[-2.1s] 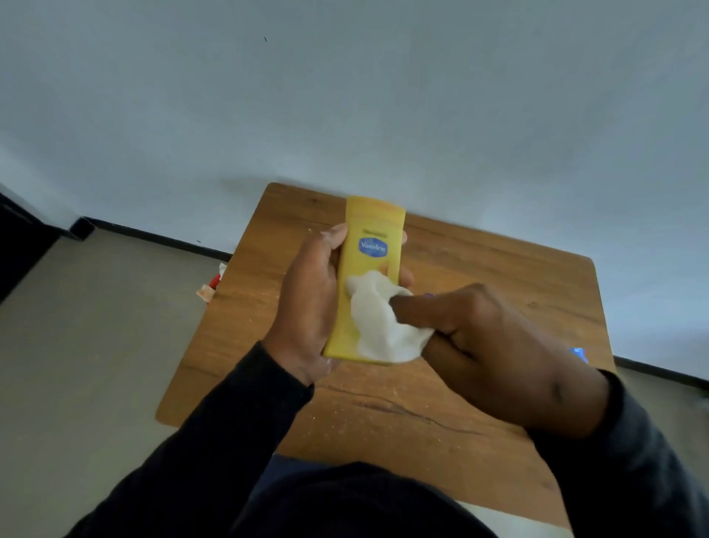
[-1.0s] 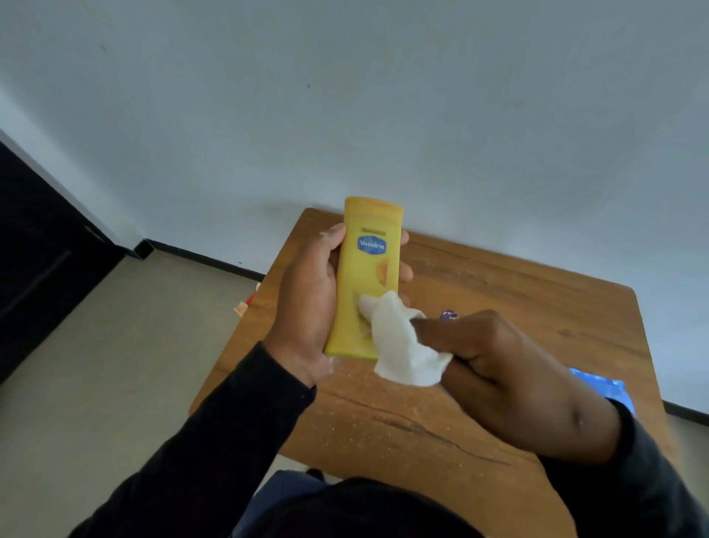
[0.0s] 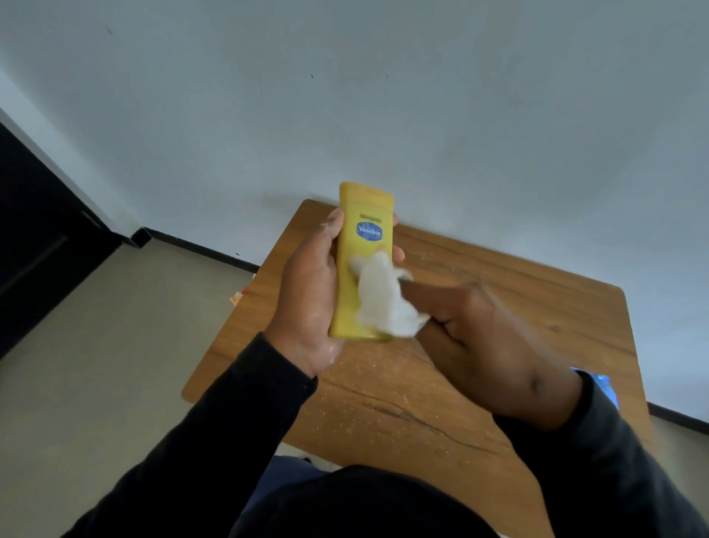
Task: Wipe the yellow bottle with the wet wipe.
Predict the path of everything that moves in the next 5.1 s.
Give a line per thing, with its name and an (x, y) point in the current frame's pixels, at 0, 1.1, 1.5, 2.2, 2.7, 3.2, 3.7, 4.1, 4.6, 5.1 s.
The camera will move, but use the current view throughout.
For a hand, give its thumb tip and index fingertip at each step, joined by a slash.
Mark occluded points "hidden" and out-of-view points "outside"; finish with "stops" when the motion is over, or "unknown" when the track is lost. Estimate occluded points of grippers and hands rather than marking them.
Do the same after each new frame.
yellow lotion bottle: (363, 257) (342, 250) (341, 257) (344, 260) (336, 262) (380, 283) (394, 309) (368, 296) (380, 312) (371, 319)
white wet wipe: (385, 296) (396, 315) (375, 321) (369, 337) (393, 311) (411, 299) (398, 324) (492, 286) (441, 318) (417, 335)
left hand: (337, 213)/(388, 222) (306, 215)/(354, 211) (309, 233)/(352, 225) (327, 250)/(360, 238) (314, 254)/(349, 240) (353, 240)/(394, 254) (372, 253)/(423, 265) (410, 305)/(402, 299) (417, 326)/(408, 308) (424, 329)/(409, 315)
right hand: (413, 308)/(388, 319) (419, 332)/(409, 345) (396, 335)/(380, 348) (399, 348)/(387, 353) (417, 329)/(399, 322) (438, 325)/(430, 324) (424, 349)/(405, 339) (486, 304)/(497, 344) (452, 345)/(471, 374) (431, 361)/(446, 386)

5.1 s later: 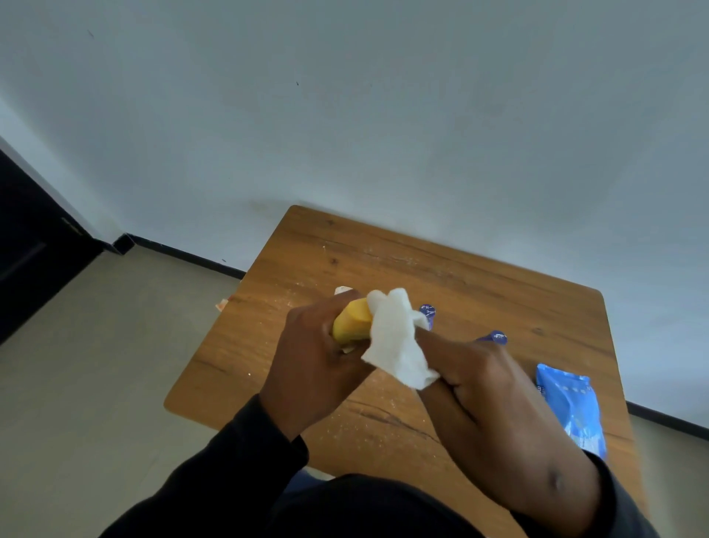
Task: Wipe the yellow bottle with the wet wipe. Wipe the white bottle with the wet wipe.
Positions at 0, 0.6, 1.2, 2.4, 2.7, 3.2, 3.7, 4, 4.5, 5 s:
yellow lotion bottle: (352, 323) (319, 327) (254, 304) (274, 276) stops
white wet wipe: (397, 337) (341, 335) (332, 317) (283, 312) (285, 308) (362, 358) (366, 311) (405, 280) (406, 309) (419, 285)
white bottle: hidden (341, 297) (341, 297) (341, 297) (341, 297) (341, 297) (347, 296) (341, 275) (370, 302) (388, 300)
left hand: (404, 332)/(390, 318) (360, 320)/(356, 334) (268, 299)/(255, 281) (274, 280)/(279, 260) (280, 270)/(276, 237) (330, 318)/(326, 293) (352, 294)/(349, 286) (353, 256)/(361, 261) (357, 231)/(420, 264) (366, 217)/(444, 275)
right hand: (410, 363)/(424, 387) (354, 365)/(350, 377) (337, 334)/(340, 343) (281, 302)/(282, 304) (284, 301)/(279, 297) (360, 354)/(362, 350) (365, 313)/(354, 315) (407, 296)/(399, 309) (427, 333)/(413, 334) (443, 312)/(426, 312)

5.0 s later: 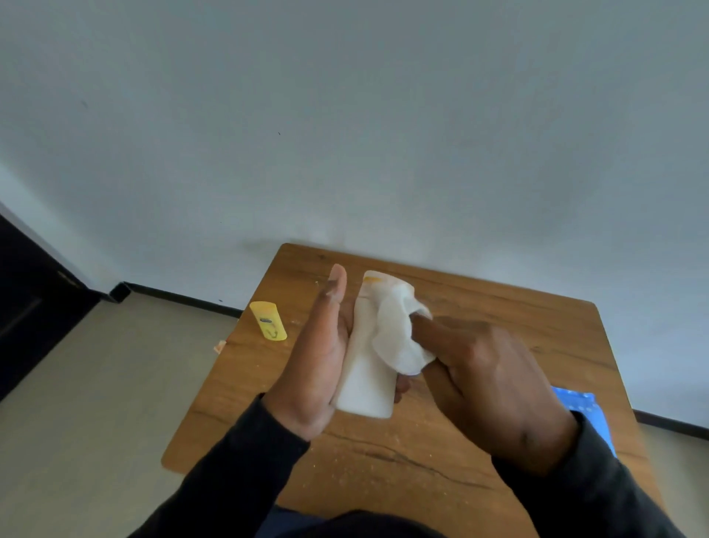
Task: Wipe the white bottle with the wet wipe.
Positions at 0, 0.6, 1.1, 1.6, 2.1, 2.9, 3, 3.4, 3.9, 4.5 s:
white wet wipe: (400, 329) (394, 345) (415, 336) (404, 369) (389, 378) (368, 358) (384, 320) (379, 325) (346, 391) (375, 334)
white bottle: (372, 345) (369, 355) (362, 353) (352, 348) (348, 328) (361, 322) (361, 324) (345, 314) (325, 299) (328, 307)
left hand: (343, 268)/(425, 315) (323, 269)/(420, 330) (317, 266)/(418, 314) (305, 267)/(405, 301) (314, 261)/(388, 279) (327, 265)/(393, 279) (324, 267)/(387, 274) (304, 257)/(365, 261) (279, 249)/(343, 253) (290, 258)/(335, 260)
right hand: (425, 354)/(409, 355) (415, 378)/(399, 370) (434, 364)/(424, 359) (425, 389)/(418, 392) (408, 395)/(411, 406) (395, 382)/(382, 365) (410, 358)/(402, 345) (400, 363)/(392, 351) (375, 409)/(357, 400) (395, 364)/(388, 360)

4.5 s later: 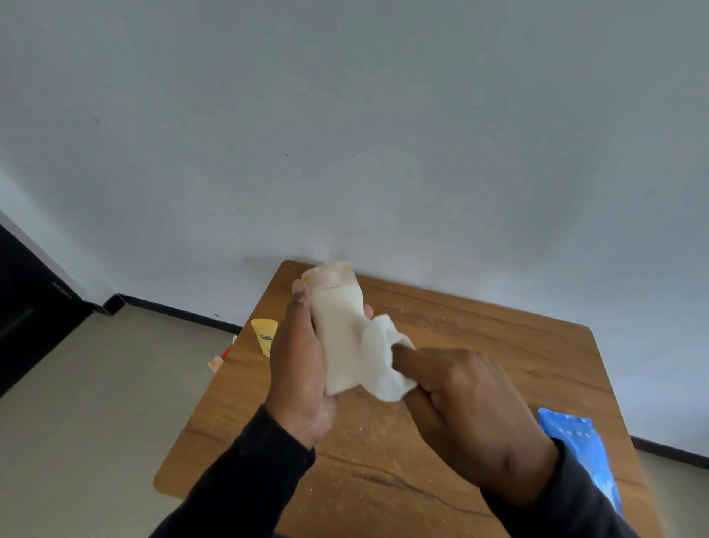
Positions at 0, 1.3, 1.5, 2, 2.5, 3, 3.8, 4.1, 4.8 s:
white wet wipe: (385, 357) (285, 320) (278, 296) (250, 293) (242, 280) (207, 289) (207, 279) (205, 280) (223, 300)
white bottle: (338, 328) (292, 326) (294, 334) (257, 312) (225, 299) (222, 302) (230, 289) (226, 282) (230, 283)
left hand: (303, 280)/(344, 282) (261, 278)/(321, 293) (258, 267)/(321, 283) (222, 254)/(284, 270) (208, 242)/(256, 258) (203, 241)/(266, 266) (202, 235)/(266, 253) (199, 232)/(261, 249) (196, 233)/(247, 250)
right hand: (404, 387)/(398, 383) (299, 340)/(292, 336) (297, 315)/(292, 312) (267, 313)/(262, 307) (255, 298)/(244, 305) (221, 311)/(213, 312) (220, 302)/(214, 294) (217, 301)/(211, 292) (229, 322)/(226, 319)

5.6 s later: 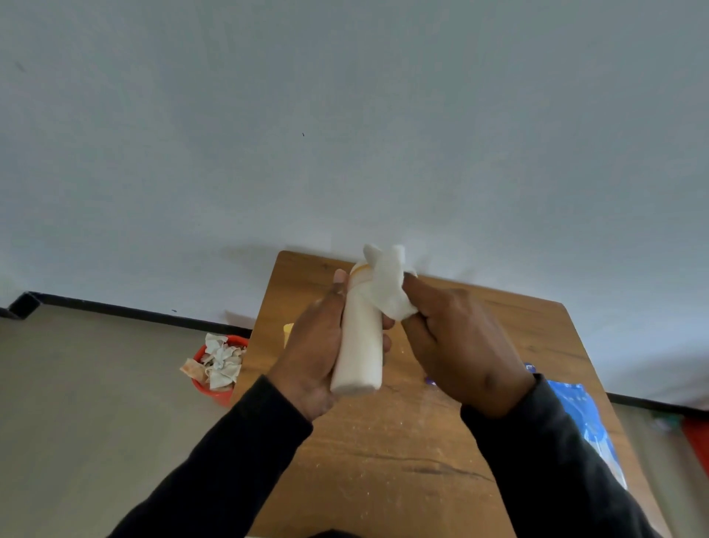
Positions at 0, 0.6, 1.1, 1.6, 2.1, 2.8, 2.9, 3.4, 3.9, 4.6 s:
white wet wipe: (385, 282) (373, 308) (352, 333) (375, 305) (386, 339) (440, 337) (436, 340) (414, 331) (401, 347) (389, 333)
white bottle: (360, 331) (336, 301) (350, 293) (336, 290) (330, 286) (362, 333) (364, 335) (370, 326) (364, 326) (358, 317)
left hand: (348, 269)/(383, 290) (357, 267)/(377, 274) (335, 251)/(370, 263) (314, 261)/(344, 260) (306, 265)/(338, 263) (403, 337)/(400, 305) (409, 342)/(404, 301) (433, 346)/(420, 307) (428, 340)/(412, 329) (425, 337)/(423, 328)
right hand: (406, 309)/(392, 314) (384, 333)/(378, 339) (378, 356)/(366, 354) (386, 333)/(380, 332) (397, 367)/(389, 356) (438, 368)/(437, 388) (436, 371)/(436, 395) (428, 362)/(431, 375) (414, 380)/(414, 385) (415, 362)/(402, 361)

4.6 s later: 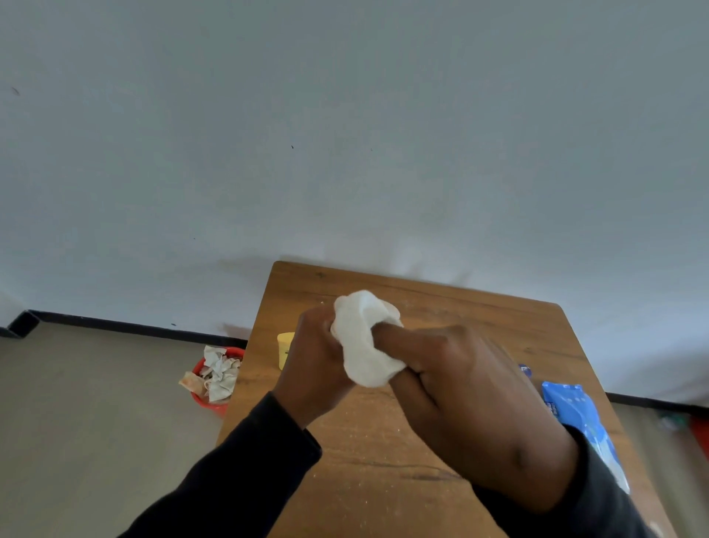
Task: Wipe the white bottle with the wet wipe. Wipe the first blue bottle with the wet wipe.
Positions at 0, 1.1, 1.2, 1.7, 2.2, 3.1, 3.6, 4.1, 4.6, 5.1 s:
white wet wipe: (367, 337) (465, 313) (462, 330) (413, 390) (391, 385) (402, 370) (456, 408) (466, 399) (469, 384) (530, 326)
white bottle: (339, 323) (396, 317) (407, 307) (395, 351) (371, 354) (371, 359) (371, 359) (371, 359) (371, 359) hidden
dark blue bottle: hidden (438, 376) (438, 376) (438, 376) (438, 376) (438, 376) (438, 376) (438, 376) (437, 362) (449, 339)
left hand: (403, 340)/(402, 332) (433, 315)/(408, 294) (432, 314)/(411, 293) (412, 361)/(401, 344) (383, 365)/(375, 351) (385, 368)/(369, 334) (435, 398)/(419, 378) (457, 393)/(432, 364) (460, 366)/(454, 359) (490, 318)/(479, 308)
right hand: (392, 365)/(379, 364) (472, 336)/(475, 357) (464, 345)/(467, 364) (412, 384)/(406, 391) (389, 380)/(383, 381) (401, 371)/(401, 372) (460, 420)/(464, 433) (464, 400)/(465, 401) (465, 382)/(458, 386) (533, 348)/(545, 360)

